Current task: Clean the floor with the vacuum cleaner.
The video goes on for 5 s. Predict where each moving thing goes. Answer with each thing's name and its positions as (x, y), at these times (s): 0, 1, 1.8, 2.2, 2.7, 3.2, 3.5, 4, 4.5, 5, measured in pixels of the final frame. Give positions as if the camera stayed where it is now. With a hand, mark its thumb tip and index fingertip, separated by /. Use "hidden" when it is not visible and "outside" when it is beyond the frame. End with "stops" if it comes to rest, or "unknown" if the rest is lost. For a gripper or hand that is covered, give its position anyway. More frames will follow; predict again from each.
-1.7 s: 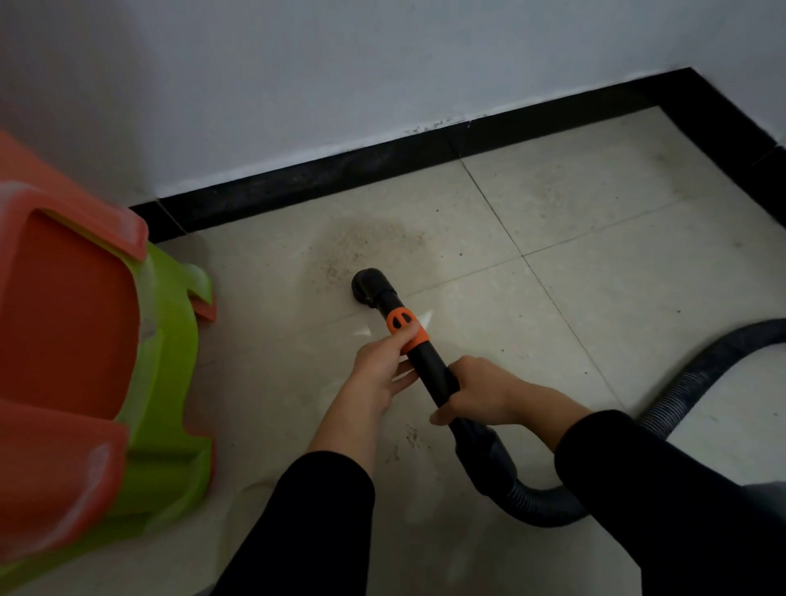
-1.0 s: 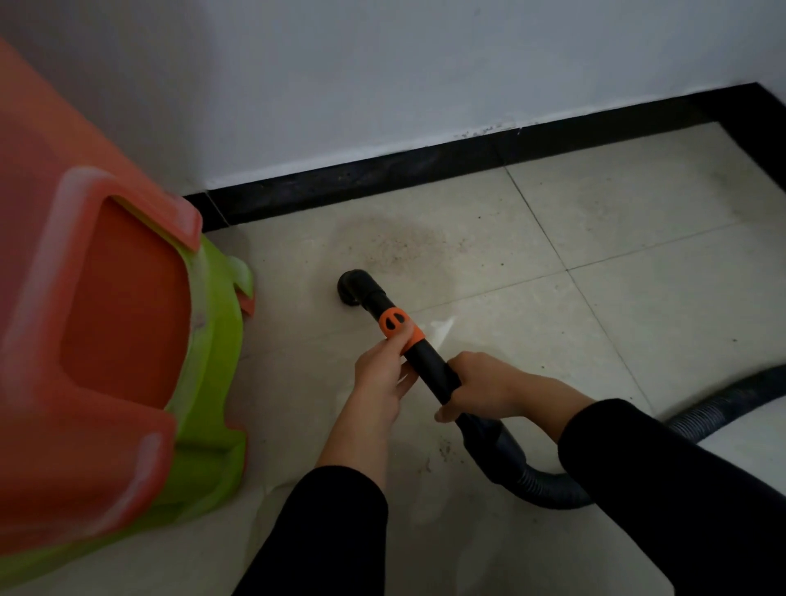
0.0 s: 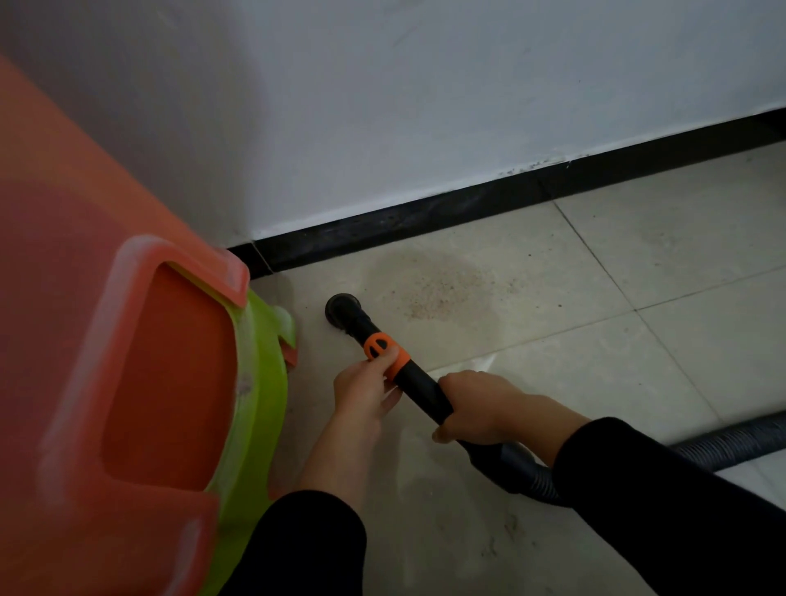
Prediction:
black and orange vacuum wand with hose: (419, 386) (399, 367) (448, 390) (472, 402) (514, 421) (553, 442) (580, 454) (636, 469) (640, 448) (617, 386)
left hand: (398, 347)/(387, 357) (376, 325)/(371, 333) (428, 344)/(420, 352) (449, 353)/(441, 363) (495, 369)/(489, 384) (537, 387)/(530, 403) (564, 399)/(556, 417) (624, 411)/(613, 427) (634, 392)/(621, 403) (615, 338)/(596, 342)
right hand: (430, 431)/(441, 402) (408, 401)/(418, 380) (454, 431)/(469, 412) (479, 444)/(494, 425) (520, 469)/(534, 445) (551, 491)/(573, 472) (575, 509)/(599, 487) (630, 524)/(655, 507) (626, 495)/(652, 482) (600, 426)/(626, 418)

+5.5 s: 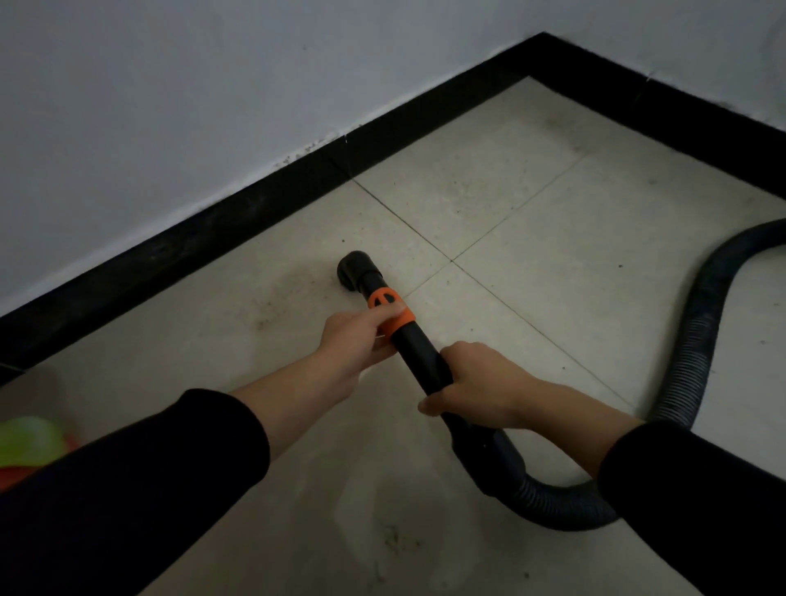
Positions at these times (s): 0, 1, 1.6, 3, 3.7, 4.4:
black and orange vacuum wand with hose: (420, 354) (385, 390) (331, 395) (259, 374) (212, 373) (239, 351)
left hand: (402, 305)/(392, 316) (357, 344)/(344, 353) (296, 350)/(284, 355) (232, 333)/(226, 341) (175, 337)/(174, 349) (212, 312)/(206, 326)
right hand: (413, 400)/(435, 382) (390, 446)/(407, 416) (336, 449)/(354, 416) (271, 413)/(283, 391) (227, 401)/(234, 382) (245, 386)/(259, 364)

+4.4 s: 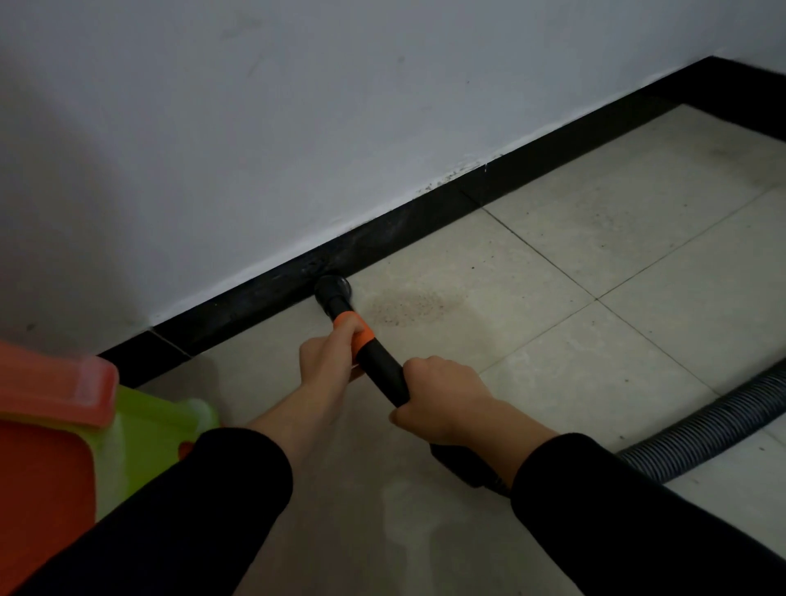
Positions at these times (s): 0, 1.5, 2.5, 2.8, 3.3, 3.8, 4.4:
black and orange vacuum wand with hose: (383, 367) (445, 415) (522, 409) (532, 398) (536, 376) (526, 355) (480, 348)
left hand: (359, 325)/(353, 338) (424, 361)/(413, 374) (504, 351)/(492, 365) (517, 340)/(506, 357) (521, 320)/(512, 339) (506, 301)/(485, 316) (446, 303)/(435, 314)
right hand: (390, 405)/(404, 384) (456, 464)/(472, 442) (527, 460)/(545, 442) (533, 446)/(546, 426) (528, 419)/(542, 391) (517, 396)/(530, 380) (472, 386)/(486, 370)

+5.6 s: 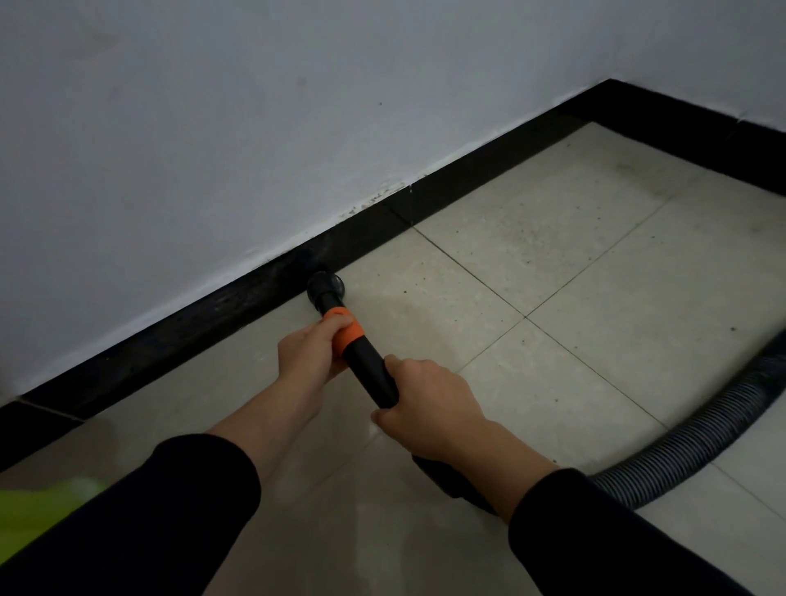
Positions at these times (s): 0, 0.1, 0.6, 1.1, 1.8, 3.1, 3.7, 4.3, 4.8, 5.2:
black and orange vacuum wand with hose: (371, 367) (375, 365) (405, 352) (417, 374) (463, 395) (629, 471) (689, 527) (728, 546) (704, 513) (695, 463)
left hand: (351, 316)/(341, 326) (357, 313)/(348, 323) (388, 300)/(379, 308) (397, 314)/(391, 329) (444, 331)/(439, 345) (594, 392)/(581, 405) (635, 432)/(628, 449) (673, 442)/(660, 459) (683, 422)/(661, 425) (690, 383)/(665, 387)
right hand: (377, 403)/(380, 383) (380, 400)/(384, 380) (408, 386)/(413, 366) (420, 412)/(427, 392) (468, 438)/(473, 414) (641, 528)/(650, 504) outside/(725, 578) outside/(762, 594) (710, 580)/(729, 549) (681, 514)/(706, 495)

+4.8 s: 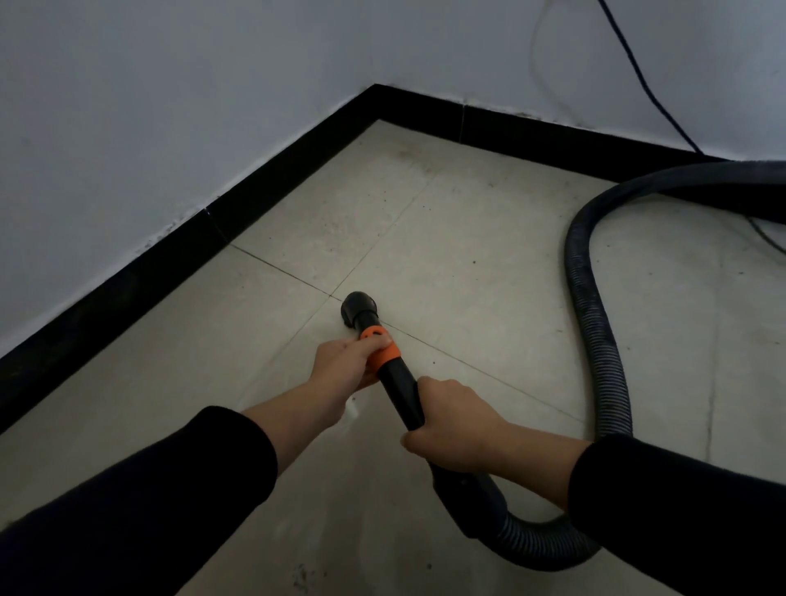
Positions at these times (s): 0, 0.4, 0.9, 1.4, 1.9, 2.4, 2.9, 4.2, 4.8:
black and orange vacuum wand with hose: (404, 391) (402, 361) (382, 325) (361, 313) (347, 319) (326, 330) (287, 335) (223, 320) (249, 317)
left hand: (390, 336)/(378, 344) (395, 309)/(385, 316) (372, 275)/(370, 282) (339, 265)/(337, 273) (321, 275)/(319, 285) (293, 288)/(289, 298) (250, 298)/(251, 306) (199, 288)/(193, 298) (229, 282)/(224, 289)
right hand: (405, 431)/(415, 408) (391, 397)/(408, 380) (367, 358)/(384, 344) (344, 342)/(359, 332) (335, 352)/(348, 340) (314, 361)/(322, 343) (277, 367)/(285, 345) (227, 345)/(227, 327) (252, 340)/(251, 324)

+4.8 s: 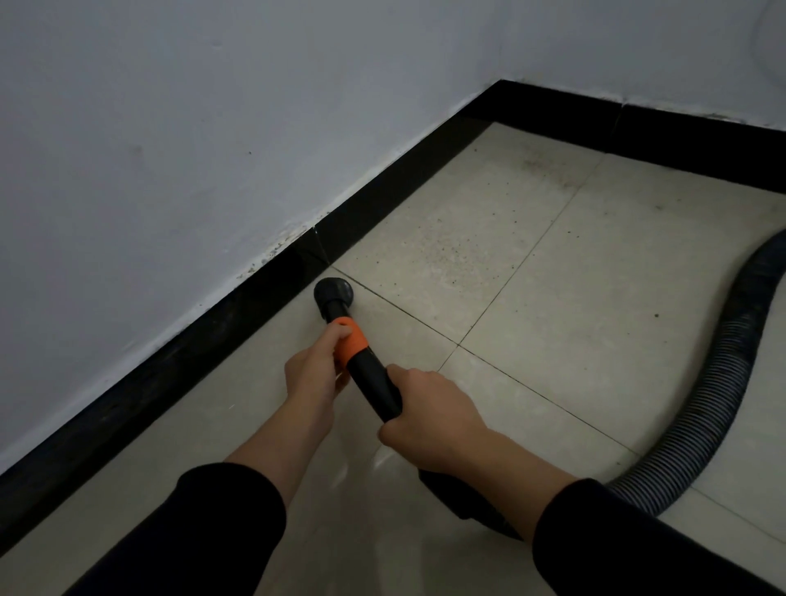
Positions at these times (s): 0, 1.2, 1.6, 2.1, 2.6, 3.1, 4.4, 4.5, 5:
black and orange vacuum wand with hose: (376, 381) (489, 425) (502, 415) (460, 382) (419, 352) (391, 327) (427, 332) (435, 337) (478, 363)
left hand: (349, 329)/(341, 337) (459, 352)/(448, 366) (472, 342)/(462, 356) (438, 318)/(428, 330) (399, 298)/(391, 303) (372, 276)/(368, 283) (408, 282)/(404, 285) (415, 287)/(410, 290) (454, 306)/(448, 312)
right hand: (385, 419)/(382, 395) (501, 477)/(499, 446) (503, 464)/(505, 432) (455, 426)/(461, 397) (417, 389)/(423, 364) (389, 357)/(395, 335) (431, 365)/(434, 341) (439, 371)/(443, 347) (483, 401)/(486, 373)

